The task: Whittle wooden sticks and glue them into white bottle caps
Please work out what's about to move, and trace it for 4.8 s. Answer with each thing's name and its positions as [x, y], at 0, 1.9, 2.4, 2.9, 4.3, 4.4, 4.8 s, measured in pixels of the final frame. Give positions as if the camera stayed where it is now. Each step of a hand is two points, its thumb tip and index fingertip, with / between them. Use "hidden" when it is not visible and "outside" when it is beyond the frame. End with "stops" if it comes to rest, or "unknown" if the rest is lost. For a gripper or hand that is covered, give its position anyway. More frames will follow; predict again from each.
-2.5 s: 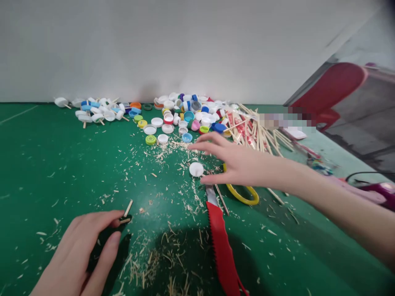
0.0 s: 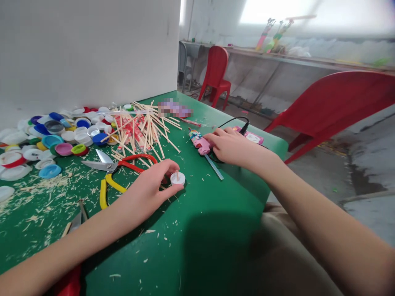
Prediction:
pink hot glue gun: [202, 145] hidden hidden hidden [219, 158] stops
left hand: [183, 182]/[179, 174] [183, 180]/[178, 165] [182, 180]/[178, 166] stops

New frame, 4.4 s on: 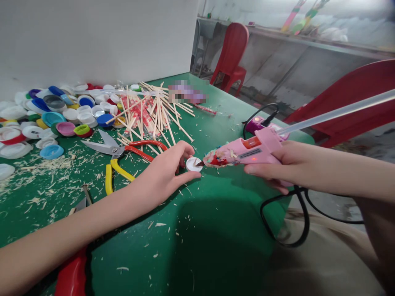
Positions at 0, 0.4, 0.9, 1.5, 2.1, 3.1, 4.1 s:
pink hot glue gun: [246, 151] [247, 150] [246, 150] [247, 149] [248, 150] [250, 145] [256, 139]
right hand: [241, 165]/[275, 186] [242, 165]/[276, 187] [243, 165]/[274, 187] [243, 165]/[276, 188] [241, 165]/[274, 186] [245, 159]/[268, 181] [248, 160]/[277, 183]

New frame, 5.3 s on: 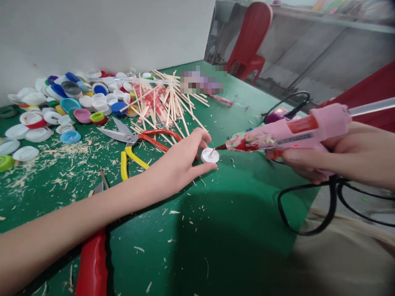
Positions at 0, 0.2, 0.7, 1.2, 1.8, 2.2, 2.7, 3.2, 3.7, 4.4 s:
white bottle cap with short wooden stick: [210, 155] [210, 156] [210, 156] [210, 156] [210, 156] [210, 156] [210, 153] [210, 151] [193, 148] [162, 180]
pink hot glue gun: [290, 133] [291, 132] [297, 133] [295, 136] [293, 130] [290, 134] [300, 126] [268, 121] [263, 124] [263, 124]
left hand: [213, 165]/[209, 147] [213, 165]/[210, 147] [214, 164]/[209, 147] [214, 164]/[208, 147] [214, 164]/[209, 146] [216, 164]/[210, 145] [213, 162]/[209, 140] [215, 158]/[208, 137] [196, 159]/[189, 133] [164, 190]/[157, 164]
right hand: [278, 152]/[306, 172] [278, 150]/[301, 170] [286, 157]/[312, 174] [285, 157]/[308, 175] [282, 152]/[309, 174] [281, 155]/[311, 178] [291, 144]/[322, 171] [267, 129]/[272, 132] [255, 124]/[250, 109] [194, 178]/[190, 178]

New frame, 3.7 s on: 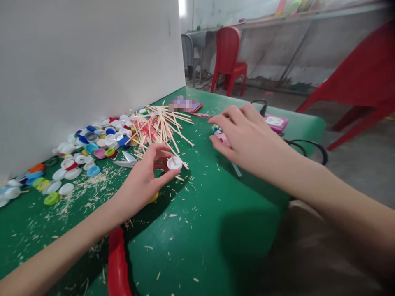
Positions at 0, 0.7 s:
white bottle cap with short wooden stick: [175, 163] [156, 190]
left hand: [177, 170]/[170, 153] [157, 196]/[151, 179]
right hand: [213, 137]/[211, 126] [176, 184]/[175, 185]

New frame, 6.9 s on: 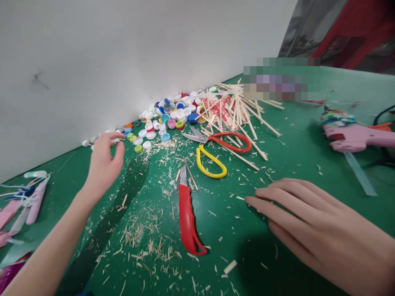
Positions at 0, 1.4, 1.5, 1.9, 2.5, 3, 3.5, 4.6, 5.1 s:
red-handled knife: [186, 212] [300, 112] [335, 88] outside outside hidden outside outside outside
left hand: [121, 142]/[123, 135] [160, 168]/[161, 164] [172, 174]/[170, 169] [177, 176]/[177, 174] [242, 131]/[248, 133] [221, 112]/[224, 115] [219, 101]/[224, 102] [239, 101]/[240, 95] [212, 95]/[227, 89]
right hand: [268, 211]/[249, 204] [321, 125]/[290, 110] [367, 104]/[325, 86] outside/[389, 65] outside unknown

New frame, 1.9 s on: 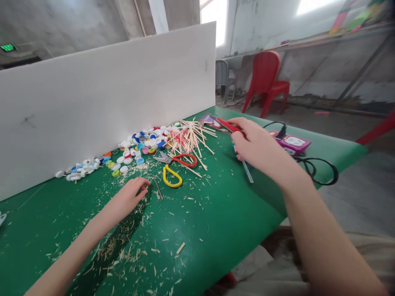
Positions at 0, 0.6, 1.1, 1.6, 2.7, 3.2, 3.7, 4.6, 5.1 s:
red-handled knife: [227, 126] [254, 113] [271, 110] [264, 118] [249, 123] [241, 122] [213, 130] [142, 207] [126, 218]
long wooden stick: hidden hidden hidden hidden hidden hidden [128, 186] [100, 194] [90, 202]
left hand: [147, 189]/[149, 188] [188, 152]/[193, 153] [180, 140]/[183, 142] [179, 132]/[183, 133] [192, 132]/[193, 129] [171, 130]/[180, 127] [135, 172]/[142, 170] [102, 192]/[105, 196] [93, 200]/[94, 204]
right hand: [233, 132]/[224, 124] [259, 129]/[256, 112] [266, 126]/[275, 103] [262, 128]/[267, 111] [251, 133]/[253, 121] [243, 134]/[244, 121] [218, 140]/[212, 126] [140, 210]/[135, 206] [124, 222]/[118, 217]

